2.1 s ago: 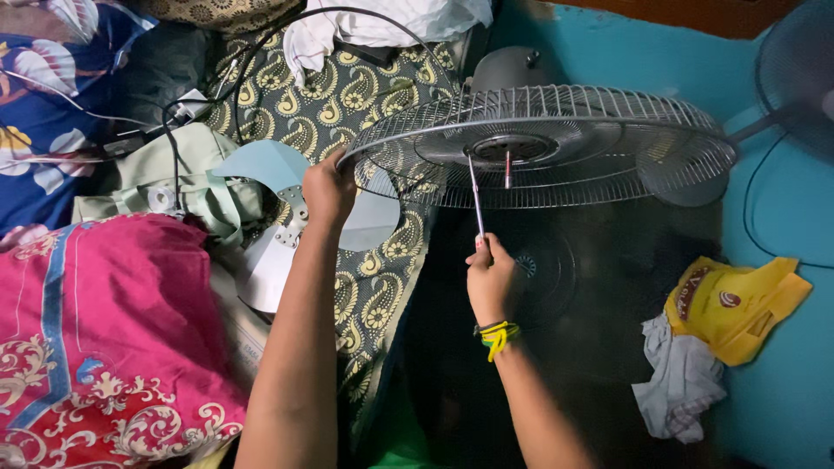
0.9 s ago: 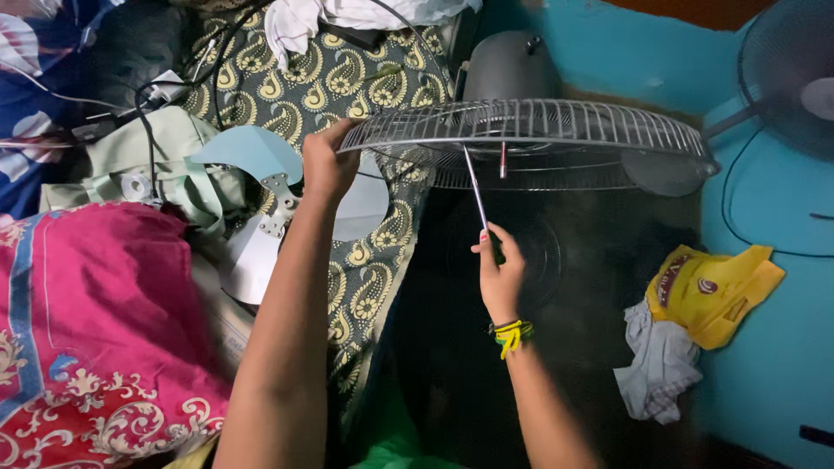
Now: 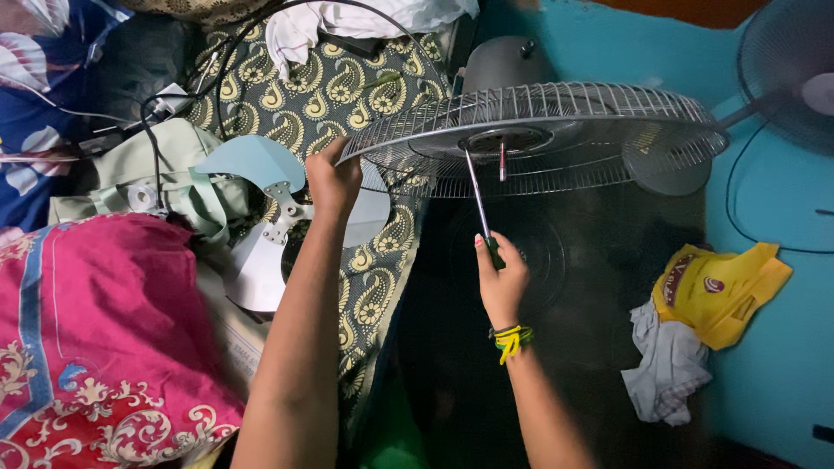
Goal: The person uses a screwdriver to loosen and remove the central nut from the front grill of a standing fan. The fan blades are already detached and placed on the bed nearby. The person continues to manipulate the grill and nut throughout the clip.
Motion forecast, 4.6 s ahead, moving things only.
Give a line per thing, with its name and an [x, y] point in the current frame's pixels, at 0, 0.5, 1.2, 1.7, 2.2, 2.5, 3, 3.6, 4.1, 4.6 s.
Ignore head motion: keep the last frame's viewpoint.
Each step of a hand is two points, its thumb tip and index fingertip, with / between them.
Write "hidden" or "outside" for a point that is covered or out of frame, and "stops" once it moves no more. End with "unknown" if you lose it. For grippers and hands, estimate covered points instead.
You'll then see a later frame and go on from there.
left hand: [354, 149]/[354, 139] [354, 149]/[354, 139] [353, 154]/[354, 142] [355, 152]/[354, 142] [353, 153]/[356, 144] [353, 153]/[354, 142] [355, 154]/[356, 141] [355, 160]/[357, 143] stops
right hand: [477, 242]/[483, 232] [477, 236]/[479, 224] [475, 240]/[478, 225] [474, 238]/[479, 223] [474, 240]/[478, 224] [475, 240]/[480, 225] [476, 234]/[481, 232] [479, 227]/[486, 250] [457, 237]/[459, 247] [473, 225]/[465, 252]

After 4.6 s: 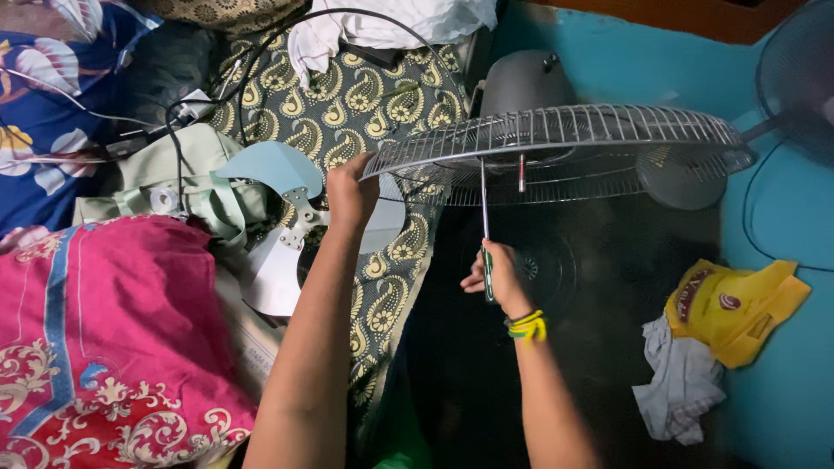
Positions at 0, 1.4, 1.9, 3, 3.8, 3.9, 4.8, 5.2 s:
right hand: [486, 234]/[478, 260] [495, 243]/[487, 256] [482, 246]/[479, 250] [496, 240]/[477, 256] [485, 243]/[476, 258] [490, 247]/[484, 261] [484, 249]/[473, 263] [491, 246]/[500, 241]

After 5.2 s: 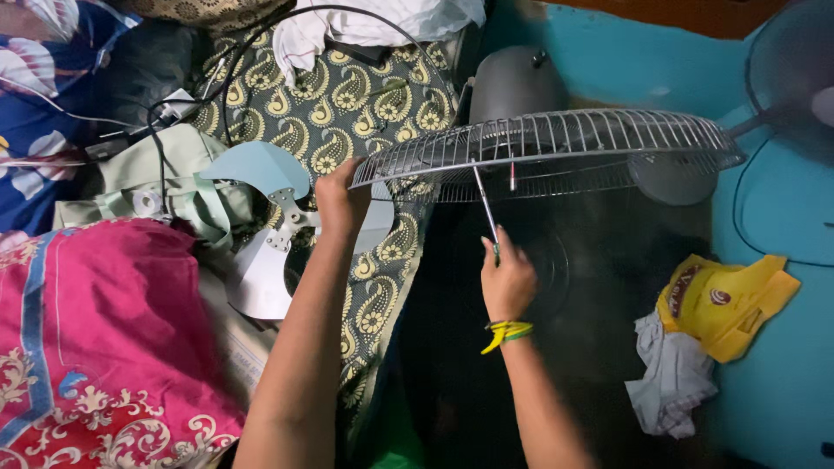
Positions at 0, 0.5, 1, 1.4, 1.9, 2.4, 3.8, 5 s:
right hand: [486, 245]/[495, 239] [477, 248]/[480, 249] [483, 240]/[467, 250] [489, 244]/[495, 238] [494, 247]/[475, 233] [503, 251]/[511, 228] [498, 241]/[483, 260] [492, 257]/[482, 240]

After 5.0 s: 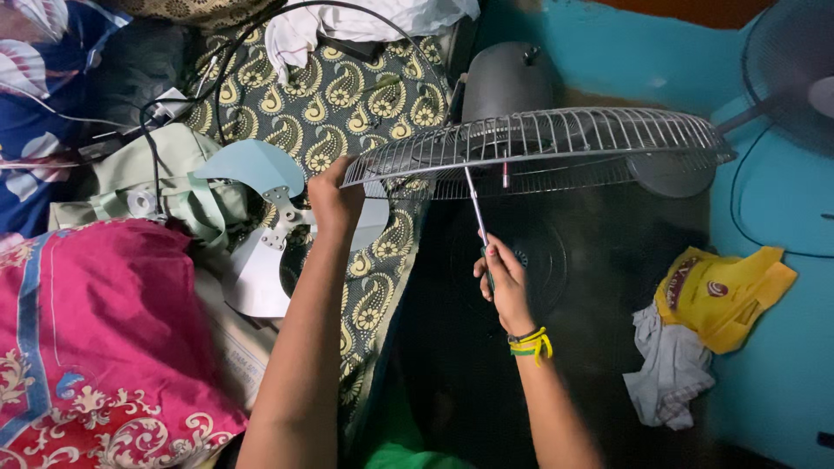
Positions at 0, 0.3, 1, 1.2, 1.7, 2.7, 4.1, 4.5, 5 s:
green-handled screwdriver: [482, 231] [484, 231] [484, 230] [483, 230] [484, 229] [477, 231] [489, 210] [479, 227] [511, 244]
right hand: [490, 250]/[480, 233] [490, 248]/[481, 232] [490, 248]/[481, 232] [489, 247]/[481, 231] [489, 246]/[482, 230] [484, 245]/[469, 237] [494, 249]/[502, 224] [476, 242]/[476, 233] [498, 267]/[498, 266]

